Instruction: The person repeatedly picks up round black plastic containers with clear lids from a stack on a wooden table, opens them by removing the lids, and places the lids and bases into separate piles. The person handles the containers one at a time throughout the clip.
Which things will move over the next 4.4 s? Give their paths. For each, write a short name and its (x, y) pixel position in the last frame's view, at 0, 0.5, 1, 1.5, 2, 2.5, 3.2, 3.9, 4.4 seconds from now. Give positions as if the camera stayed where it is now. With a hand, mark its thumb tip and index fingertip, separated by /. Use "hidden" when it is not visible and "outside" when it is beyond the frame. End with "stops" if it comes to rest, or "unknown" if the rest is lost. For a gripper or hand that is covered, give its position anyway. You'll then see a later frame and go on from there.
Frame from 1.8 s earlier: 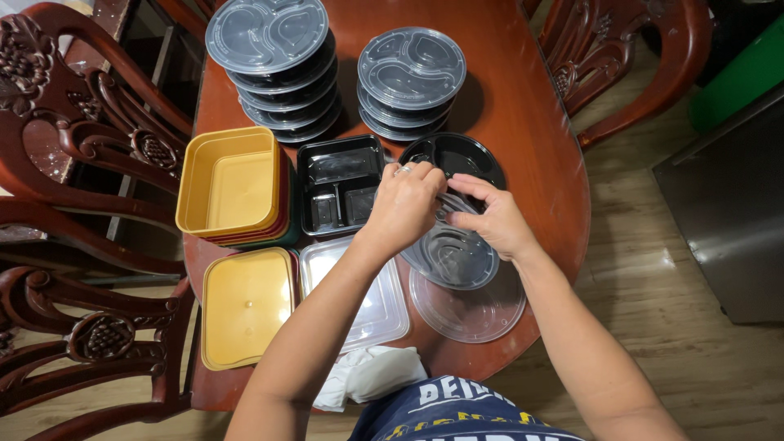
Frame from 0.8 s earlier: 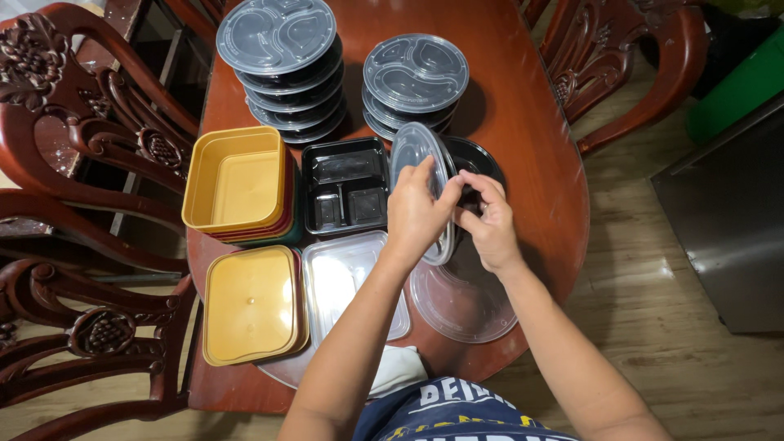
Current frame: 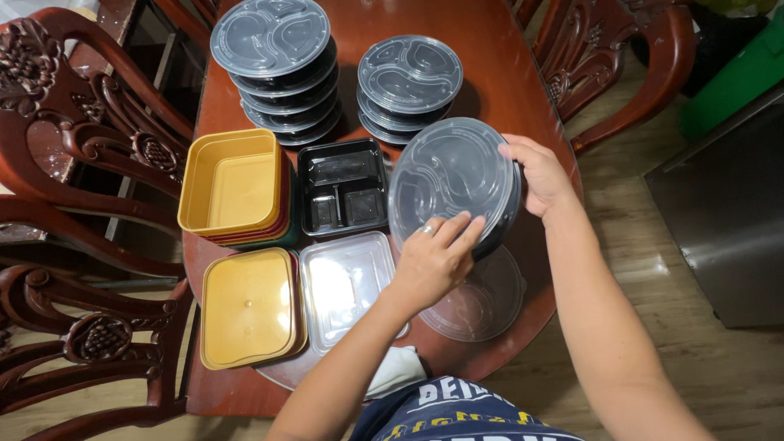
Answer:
clear round plastic lid: (452, 187) (417, 180) (424, 188) (413, 187) (432, 185) (384, 159) (458, 286) (473, 290) (473, 290)
round black three-compartment container base: (461, 196) (433, 188) (436, 194) (435, 194) (447, 191) (495, 190) (568, 169) (503, 168) (458, 172)
left hand: (465, 251)/(481, 218) (460, 201)/(461, 160) (454, 224)/(470, 192) (464, 199)/(463, 163) (479, 213)/(485, 175) (336, 164)/(326, 144) (407, 273)/(399, 259) (434, 229)/(422, 219) (416, 198)/(409, 184)
right hand: (506, 149)/(494, 140) (471, 180)/(473, 160) (484, 167)/(485, 156) (479, 171)/(477, 155) (486, 161)/(484, 150) (554, 163)/(549, 153) (638, 168)/(639, 152) (576, 165)/(569, 155) (513, 189)/(525, 168)

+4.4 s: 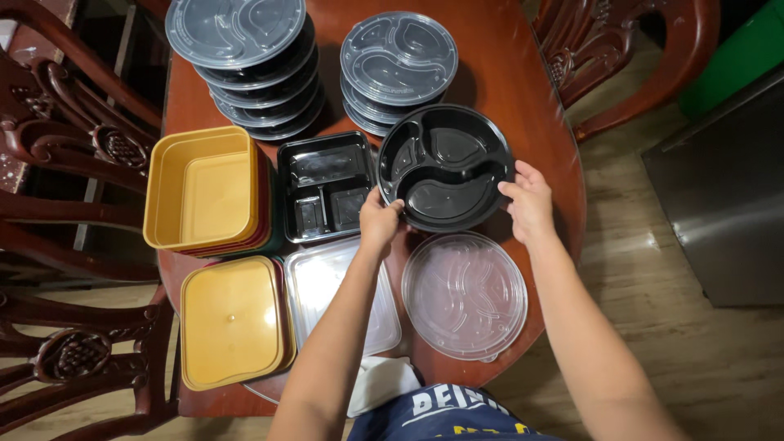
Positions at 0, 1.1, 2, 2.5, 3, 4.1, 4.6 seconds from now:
round black three-compartment container base: (445, 168) (441, 174) (441, 178) (427, 172) stops
clear round plastic lid: (399, 58) (399, 58) (399, 58) (399, 58) (396, 55) (422, 259) (422, 283)
round black three-compartment container base: (399, 66) (399, 66) (399, 66) (399, 66) (396, 64) (423, 262) (422, 284)
left hand: (400, 200)/(393, 185) (386, 189)/(376, 175) (397, 191)/(387, 180) (369, 106)/(359, 102) (368, 96)/(364, 102) (381, 219)/(364, 194) (404, 231)/(390, 207)
right hand: (503, 187)/(516, 163) (481, 208)/(500, 180) (492, 200)/(504, 185) (456, 111)/(464, 103) (439, 89)/(445, 91) (469, 227)/(462, 207) (466, 248)/(462, 232)

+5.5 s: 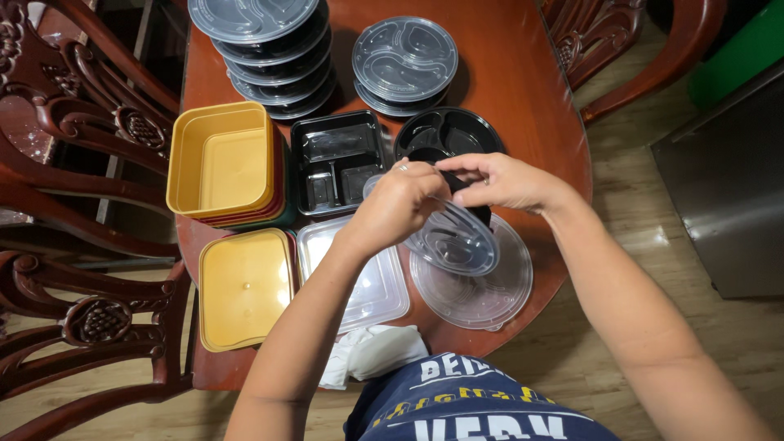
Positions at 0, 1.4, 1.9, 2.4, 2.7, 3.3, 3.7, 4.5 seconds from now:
clear round plastic lid: (435, 227) (435, 162) (438, 173) (421, 160) (430, 157) (439, 164) (418, 160) (413, 167)
round black three-compartment container base: (446, 224) (448, 170) (448, 181) (434, 166) (440, 163) (448, 170) (437, 166) (433, 171)
left hand: (436, 206)/(440, 199) (455, 215)/(453, 181) (456, 219)/(454, 190) (465, 173)/(454, 136) (465, 182)/(469, 152) (460, 212)/(467, 185) (463, 166)/(456, 131) (454, 197)/(461, 167)
right hand: (460, 201)/(439, 169) (475, 151)/(484, 117) (490, 152)/(479, 130) (474, 166)/(479, 126) (483, 144)/(486, 119) (500, 121)/(490, 114) (473, 153)/(472, 138) (479, 138)/(474, 124)

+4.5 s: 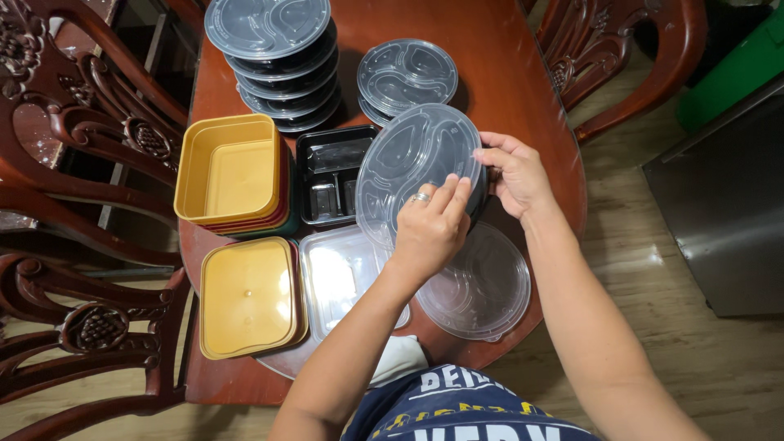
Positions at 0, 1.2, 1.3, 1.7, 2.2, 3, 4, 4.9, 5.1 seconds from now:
clear round plastic lid: (418, 178) (403, 167) (402, 167) (403, 164) (386, 200) (474, 283) (475, 294) stops
round black three-compartment container base: (436, 183) (445, 185) (447, 185) (453, 180) (516, 150) (501, 154) (461, 121) (453, 165) (455, 167)
left hand: (456, 208)/(464, 179) (451, 171)/(456, 137) (447, 170)/(454, 136) (441, 155)/(445, 127) (338, 182)/(332, 168) (428, 257)/(422, 244) (391, 115)/(397, 128) (403, 163)/(398, 149) (401, 165)/(398, 153)
right hand: (481, 153)/(476, 139) (475, 164)/(477, 139) (476, 166)/(477, 141) (484, 164)/(484, 139) (587, 146)/(587, 124) (584, 155)/(571, 128) (537, 128)/(536, 107) (501, 186)/(511, 171) (500, 188)/(512, 172)

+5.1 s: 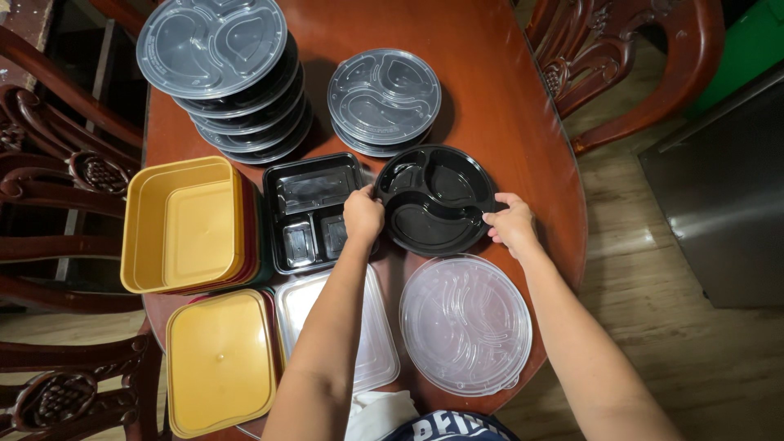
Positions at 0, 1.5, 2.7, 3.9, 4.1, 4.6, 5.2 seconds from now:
clear round plastic lid: (383, 97) (385, 100) (430, 278) (438, 301) (427, 310) (428, 300) (406, 248)
round black three-compartment container base: (383, 104) (386, 107) (430, 281) (441, 303) (435, 310) (447, 293) (422, 252)
left hand: (377, 200)/(374, 185) (354, 135)/(352, 130) (363, 282)/(352, 255) (417, 275)/(413, 255) (421, 283)/(423, 271) (430, 292)/(438, 289) (463, 299)/(429, 253)
right hand: (486, 217)/(497, 197) (429, 128)/(433, 117) (474, 255)/(469, 227) (462, 245)/(444, 242) (452, 250)/(435, 254) (458, 260)/(442, 228) (454, 254)/(447, 217)

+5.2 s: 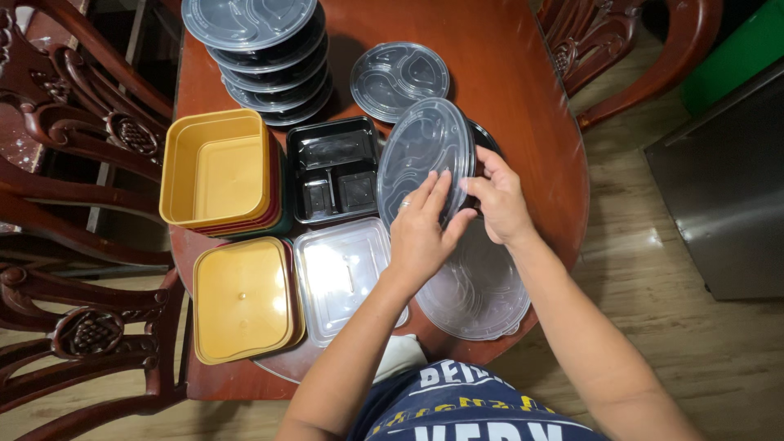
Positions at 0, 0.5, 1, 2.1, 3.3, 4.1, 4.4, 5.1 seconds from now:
clear round plastic lid: (424, 169) (417, 180) (418, 177) (426, 163) (353, 166) (471, 278) stops
round black three-compartment container base: (437, 175) (428, 184) (429, 181) (437, 170) (489, 180) (494, 160) (489, 165) (466, 137)
left hand: (472, 214)/(444, 172) (463, 207)/(452, 187) (453, 217)/(456, 190) (457, 197)/(466, 169) (308, 181)/(282, 161) (426, 269)/(412, 254) (428, 272)/(409, 257) (398, 148)/(400, 139)
right hand: (466, 181)/(461, 150) (471, 165)/(465, 154) (487, 147)/(486, 148) (486, 140)/(487, 126) (556, 145)/(548, 139) (574, 163)/(555, 159) (569, 167)/(551, 163) (538, 131)/(535, 121)

